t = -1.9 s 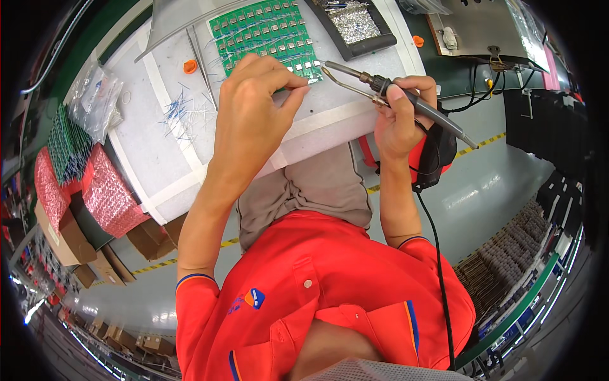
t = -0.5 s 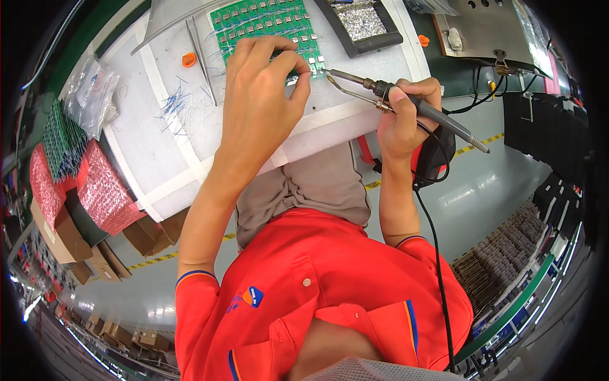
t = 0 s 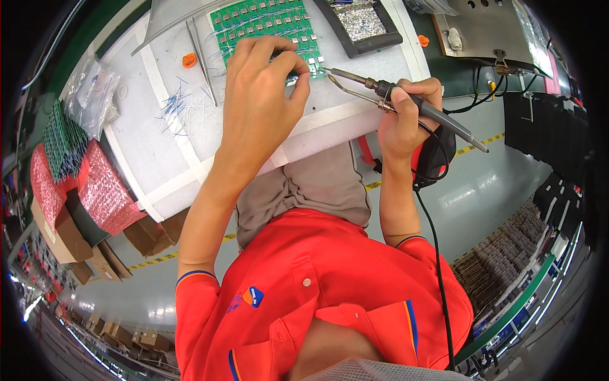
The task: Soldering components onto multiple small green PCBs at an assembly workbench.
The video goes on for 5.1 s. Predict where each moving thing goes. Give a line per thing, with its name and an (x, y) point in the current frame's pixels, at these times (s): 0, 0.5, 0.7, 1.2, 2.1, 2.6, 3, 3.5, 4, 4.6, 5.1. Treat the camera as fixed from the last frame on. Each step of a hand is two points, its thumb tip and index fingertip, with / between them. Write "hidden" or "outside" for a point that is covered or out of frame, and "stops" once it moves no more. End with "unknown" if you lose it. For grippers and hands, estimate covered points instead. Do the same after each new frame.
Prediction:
soldering iron with grey handle and solder feed tube: (402, 96) (404, 95) (410, 90) (432, 77) (417, 62) (417, 65) (414, 65) (415, 66) (415, 65) (417, 65) (412, 66)
left hand: (298, 76)/(297, 72) (300, 73)/(298, 69) (300, 73)/(298, 69) (299, 75)/(297, 71) (238, 83)/(233, 77) (172, 102)/(167, 96) (168, 103)/(162, 96) (163, 99)/(163, 86) (163, 103)/(165, 90) (193, 107)/(188, 104) (180, 112)/(174, 103)
right hand: (397, 91)/(409, 92) (401, 89)/(411, 89) (413, 87)/(419, 85) (454, 85)/(433, 63) (438, 69)/(426, 56) (433, 65)/(422, 52) (428, 66)/(418, 52) (425, 67)/(417, 53) (429, 68)/(420, 57) (434, 69)/(422, 55) (429, 71)/(419, 57)

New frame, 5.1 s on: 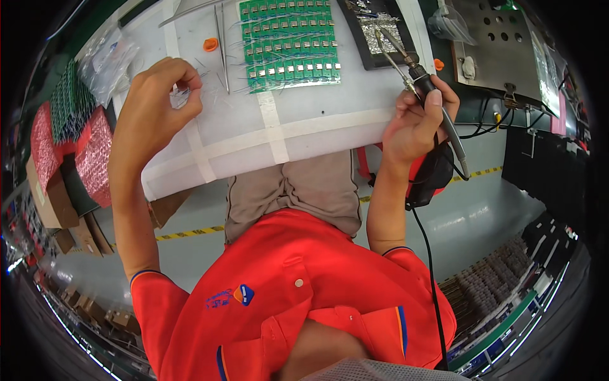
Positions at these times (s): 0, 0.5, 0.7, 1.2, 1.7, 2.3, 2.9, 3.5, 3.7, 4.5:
soldering iron with grey handle and solder feed tube: (424, 87) (368, 80) (363, 81) (401, 88) (398, 114) (397, 113) (406, 115) (399, 113) (401, 112) (409, 110)
short thin wire: (204, 88) (314, 91) (324, 92) (332, 83) (314, 83) (314, 82) (322, 81) (326, 80) (327, 80) hidden
left hand: (193, 93)/(189, 83) (296, 102)/(291, 94) (311, 104)/(307, 95) (316, 88)/(311, 84) (299, 84)/(294, 82) (298, 83)/(294, 80) (306, 81)/(305, 77) (312, 80)/(310, 77) (313, 80)/(310, 77) (196, 93)/(192, 90)
right hand: (440, 94)/(432, 79) (340, 100)/(369, 65) (328, 101)/(360, 63) (379, 91)/(403, 73) (393, 108)/(404, 110) (387, 102)/(398, 106) (401, 108)/(411, 109) (395, 105)/(405, 109) (395, 106)/(406, 109) (413, 107)/(418, 105)

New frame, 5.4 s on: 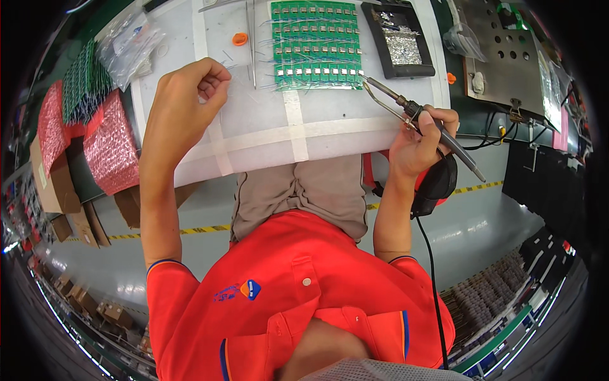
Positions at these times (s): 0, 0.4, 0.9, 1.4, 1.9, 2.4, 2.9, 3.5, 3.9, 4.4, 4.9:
soldering iron with grey handle and solder feed tube: (422, 118) (422, 115) (381, 95) (418, 111) (423, 127) (421, 126) (428, 122) (436, 102) (452, 110) (424, 128) (420, 127)
short thin wire: (234, 79) (261, 78) (343, 112) (352, 101) (355, 87) (355, 87) (352, 87) (342, 71) (344, 71) (356, 86) (355, 86)
left hand: (225, 85)/(221, 79) (245, 86)/(250, 77) (336, 118)/(331, 111) (343, 106)/(338, 102) (342, 86)/(339, 82) (342, 86)/(341, 82) (339, 85)/(336, 82) (330, 72)/(327, 71) (333, 73)/(328, 70) (344, 85)/(341, 82) unknown
right hand: (427, 114)/(433, 113) (420, 112)/(428, 108) (347, 115)/(378, 79) (404, 110)/(419, 99) (422, 121)/(427, 123) (417, 120)/(424, 124) (429, 118)/(435, 119) (449, 105)/(444, 95) (464, 115)/(454, 96) (424, 123)/(433, 125) (414, 119)/(425, 122)

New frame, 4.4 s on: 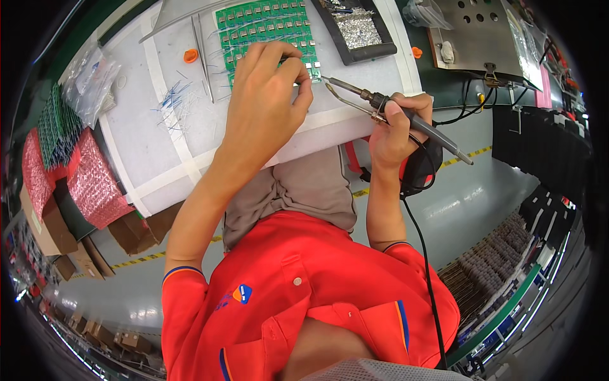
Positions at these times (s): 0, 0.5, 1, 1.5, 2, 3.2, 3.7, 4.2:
soldering iron with grey handle and solder feed tube: (393, 109) (389, 108) (400, 100) (397, 74) (398, 74) (403, 75) (406, 73) (402, 68)
green PCB panel: (267, 41) (267, 41) (267, 41) (267, 41) (274, 50) (259, 67) (236, 94) (148, 115)
right hand: (392, 103)/(402, 104) (381, 101)/(393, 102) (399, 93)/(406, 93) (393, 69)/(401, 65) (397, 69)/(404, 68) (400, 69)/(406, 66) (403, 64)/(408, 63) (408, 64)/(413, 64)

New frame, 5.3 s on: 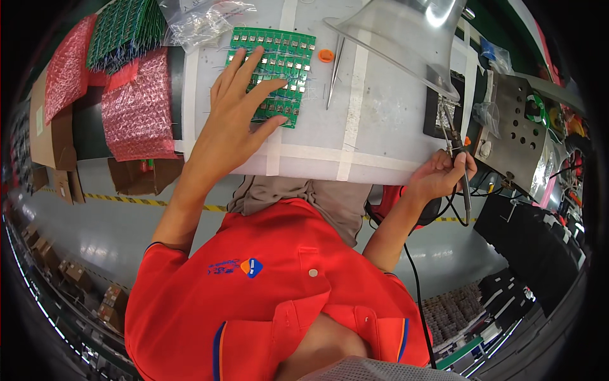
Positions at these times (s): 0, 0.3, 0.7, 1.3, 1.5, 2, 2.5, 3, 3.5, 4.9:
green PCB panel: (269, 77) (268, 76) (271, 77) (273, 87) (272, 83) (266, 80) (311, 126) (373, 133) stops
left hand: (279, 118)/(287, 80) (281, 115)/(286, 72) (265, 73)/(271, 27) (285, 73)/(302, 32) (274, 69)/(280, 31) (265, 64)/(255, 28) (313, 105)/(308, 71) (391, 114)/(393, 90) (384, 117)/(386, 109) (326, 147)/(326, 143)

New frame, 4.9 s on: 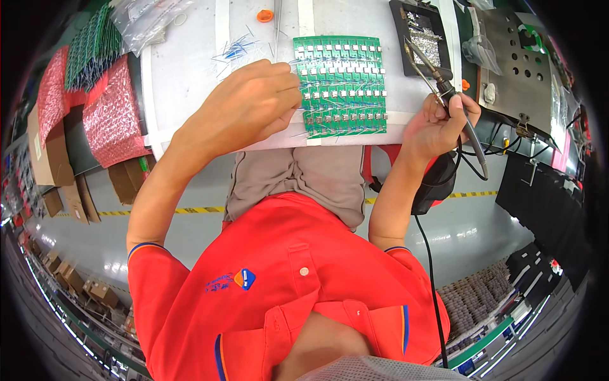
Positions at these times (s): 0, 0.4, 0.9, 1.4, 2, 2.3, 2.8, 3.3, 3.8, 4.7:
soldering iron with grey handle and solder feed tube: (450, 98) (448, 98) (449, 97) (449, 96) (447, 96) (447, 98) (440, 103) (449, 101) (462, 109) (437, 105)
green PCB panel: (341, 88) (328, 86) stops
short thin wire: hidden hidden hidden hidden (252, 72) (333, 69) (366, 53) (361, 36) (370, 55) (365, 46)
left hand: (286, 110)/(285, 106) (254, 96)/(255, 90) (234, 86)/(231, 80) (228, 81)/(225, 79) (236, 79)/(236, 65) (314, 70)/(320, 64) (357, 53)/(354, 51) (347, 35)/(345, 29) (357, 52)/(356, 48) (348, 45)/(345, 40)
right hand: (459, 100)/(458, 101) (455, 95)/(454, 95) (457, 96)/(456, 96) (457, 96)/(456, 97) (454, 95)/(453, 96) (449, 93)/(455, 94) (445, 99)/(449, 100) (454, 100)/(455, 95) (473, 119)/(468, 101) (438, 99)/(446, 101)

